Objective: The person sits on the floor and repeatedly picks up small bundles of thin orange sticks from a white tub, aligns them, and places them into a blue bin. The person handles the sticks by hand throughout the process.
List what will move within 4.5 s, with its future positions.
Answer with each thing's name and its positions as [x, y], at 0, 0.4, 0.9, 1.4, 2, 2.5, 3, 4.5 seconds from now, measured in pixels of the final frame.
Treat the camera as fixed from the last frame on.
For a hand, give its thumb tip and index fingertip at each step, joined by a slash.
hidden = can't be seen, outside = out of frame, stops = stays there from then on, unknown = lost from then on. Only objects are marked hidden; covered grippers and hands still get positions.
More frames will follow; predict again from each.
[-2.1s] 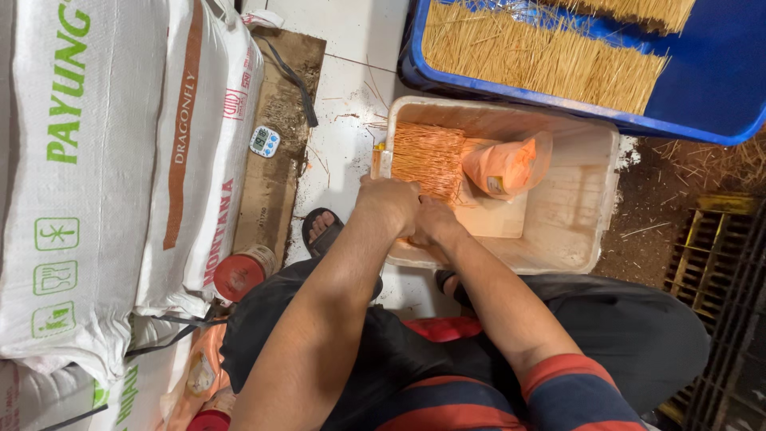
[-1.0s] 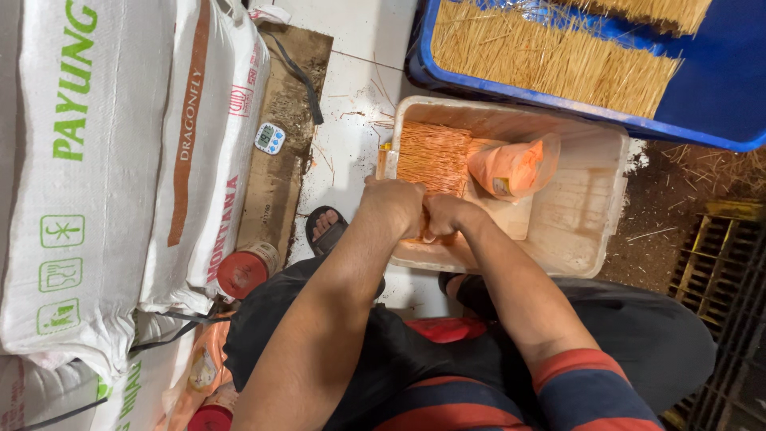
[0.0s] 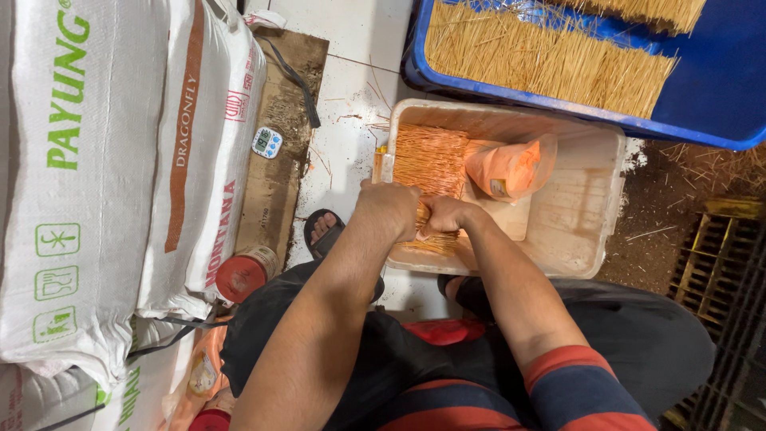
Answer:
left hand: [406, 235]/[410, 201] [397, 227]/[408, 202] [396, 230]/[409, 201] [399, 229]/[413, 194] [405, 226]/[409, 187] [404, 222]/[408, 186] [407, 224]/[409, 184] [399, 220]/[412, 184]
right hand: [421, 239]/[412, 204] [432, 192]/[419, 174] [431, 222]/[421, 206] [430, 212]/[429, 202] [434, 190]/[429, 180] [424, 184]/[425, 177] [433, 171]/[430, 165] [422, 198]/[421, 192]

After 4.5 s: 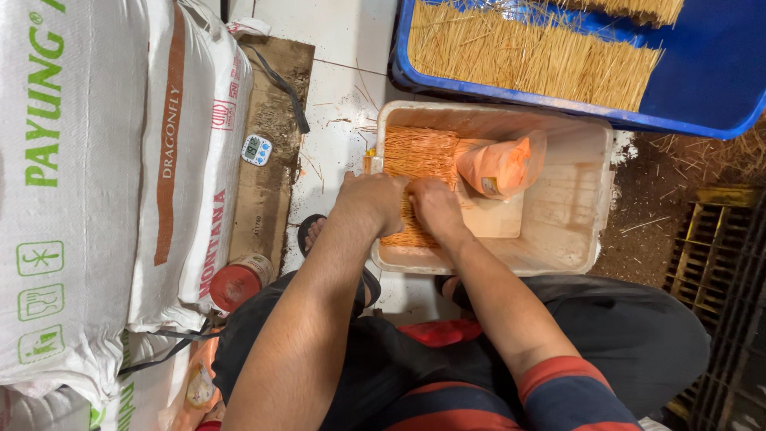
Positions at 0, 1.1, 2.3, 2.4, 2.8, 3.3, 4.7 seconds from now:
right hand: [413, 198]/[412, 192] [457, 190]/[452, 199] [458, 166]/[455, 179] [461, 161]/[457, 184] [462, 172]/[459, 183] [460, 180]/[454, 194] [418, 232]/[414, 212]

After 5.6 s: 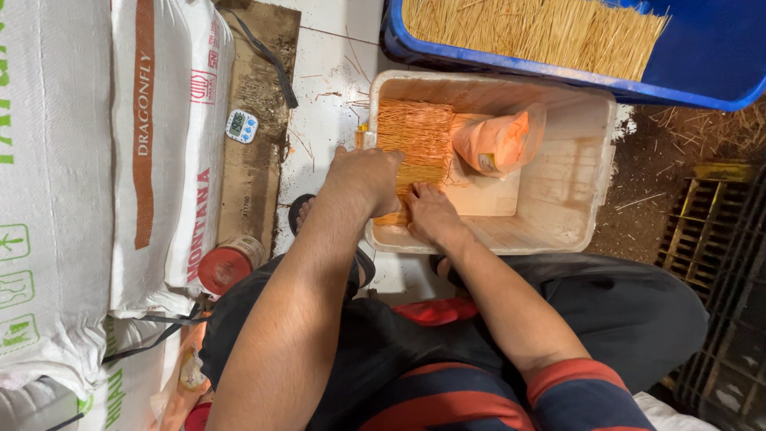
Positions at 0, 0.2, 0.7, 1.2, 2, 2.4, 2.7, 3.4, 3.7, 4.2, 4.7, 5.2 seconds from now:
right hand: [411, 224]/[408, 190] [409, 223]/[409, 191] [407, 226]/[406, 188] [409, 211]/[404, 187] [413, 203]/[406, 187] [407, 202]/[409, 197] [407, 211]/[411, 208] [416, 183]/[415, 179] [419, 161]/[408, 145] [409, 160]/[417, 139] [418, 170]/[417, 152] [415, 177]/[410, 141]

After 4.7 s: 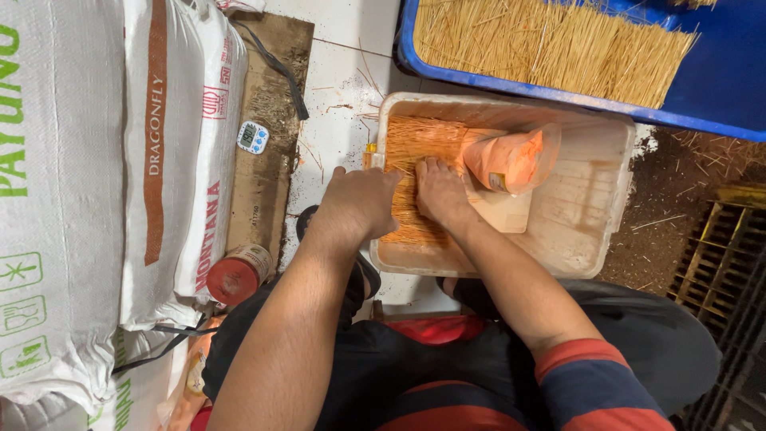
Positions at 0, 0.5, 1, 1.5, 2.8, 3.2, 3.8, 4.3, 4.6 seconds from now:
right hand: [426, 187]/[425, 169] [422, 195]/[419, 158] [424, 210]/[422, 177] [424, 200]/[415, 164] [422, 184]/[418, 176] [426, 168]/[424, 156] [425, 153]/[427, 134] [423, 164]/[421, 141] [423, 166]/[418, 140]

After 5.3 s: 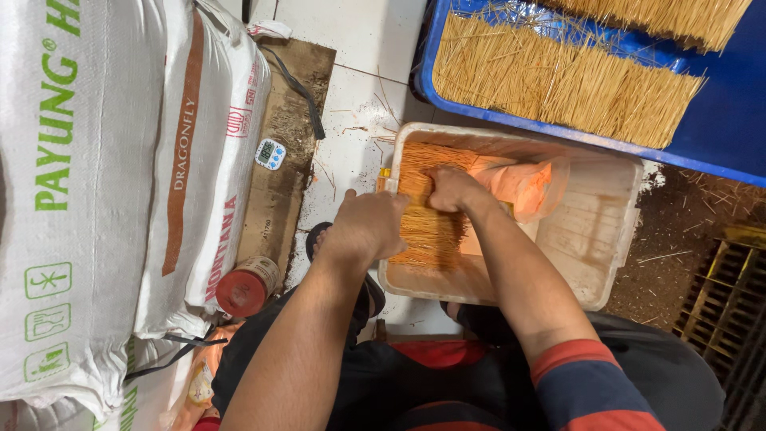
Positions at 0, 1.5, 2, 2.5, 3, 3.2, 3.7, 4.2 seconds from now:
white plastic tub: [510, 217] [509, 216] [506, 216] [505, 219] [501, 220] [500, 223] [500, 232] [504, 233]
right hand: [431, 203]/[426, 173] [450, 175]/[440, 165] [486, 161]/[478, 160] [489, 179]/[475, 193] [493, 168]/[477, 177] [484, 182]/[469, 182] [460, 214]/[451, 222] [464, 221]/[455, 234]

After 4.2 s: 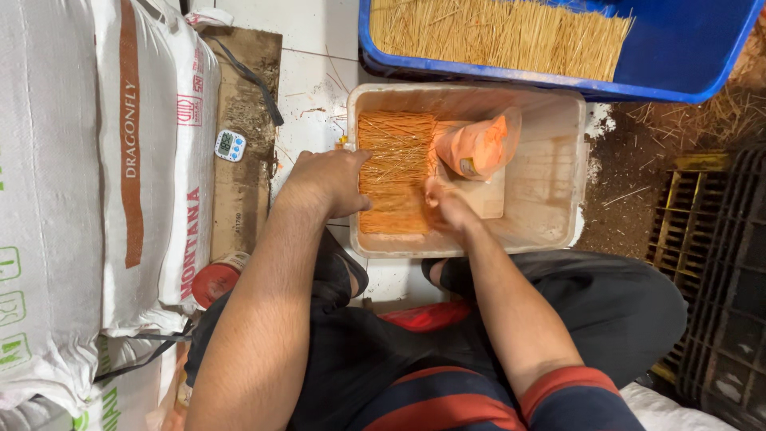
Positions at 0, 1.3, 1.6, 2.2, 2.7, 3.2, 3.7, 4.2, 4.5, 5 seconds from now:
white plastic tub: [467, 170] [456, 158] [455, 159] [462, 162] [464, 163] [466, 165] [469, 168] [474, 173] [471, 172] [471, 164]
bunch of thin orange sticks: [396, 174] [385, 156] [386, 163] [390, 169] [389, 169] [392, 173] [394, 172] [394, 175] [389, 171] [389, 171]
left hand: [369, 209]/[364, 154] [373, 191]/[372, 189] [356, 190]/[373, 160] [364, 199]/[363, 153] [370, 203]/[362, 155] [369, 202]/[363, 154] [369, 203]/[366, 151] [371, 208]/[368, 154] [372, 209]/[372, 154] [371, 205]/[372, 148]
right hand: [434, 178]/[428, 194] [389, 170]/[386, 160] [391, 157]/[390, 148] [414, 140]/[411, 134] [408, 140]/[405, 133] [434, 123]/[426, 124] [437, 150]/[423, 156] [433, 164]/[420, 172] [455, 135]/[459, 135] [479, 139]/[483, 132]

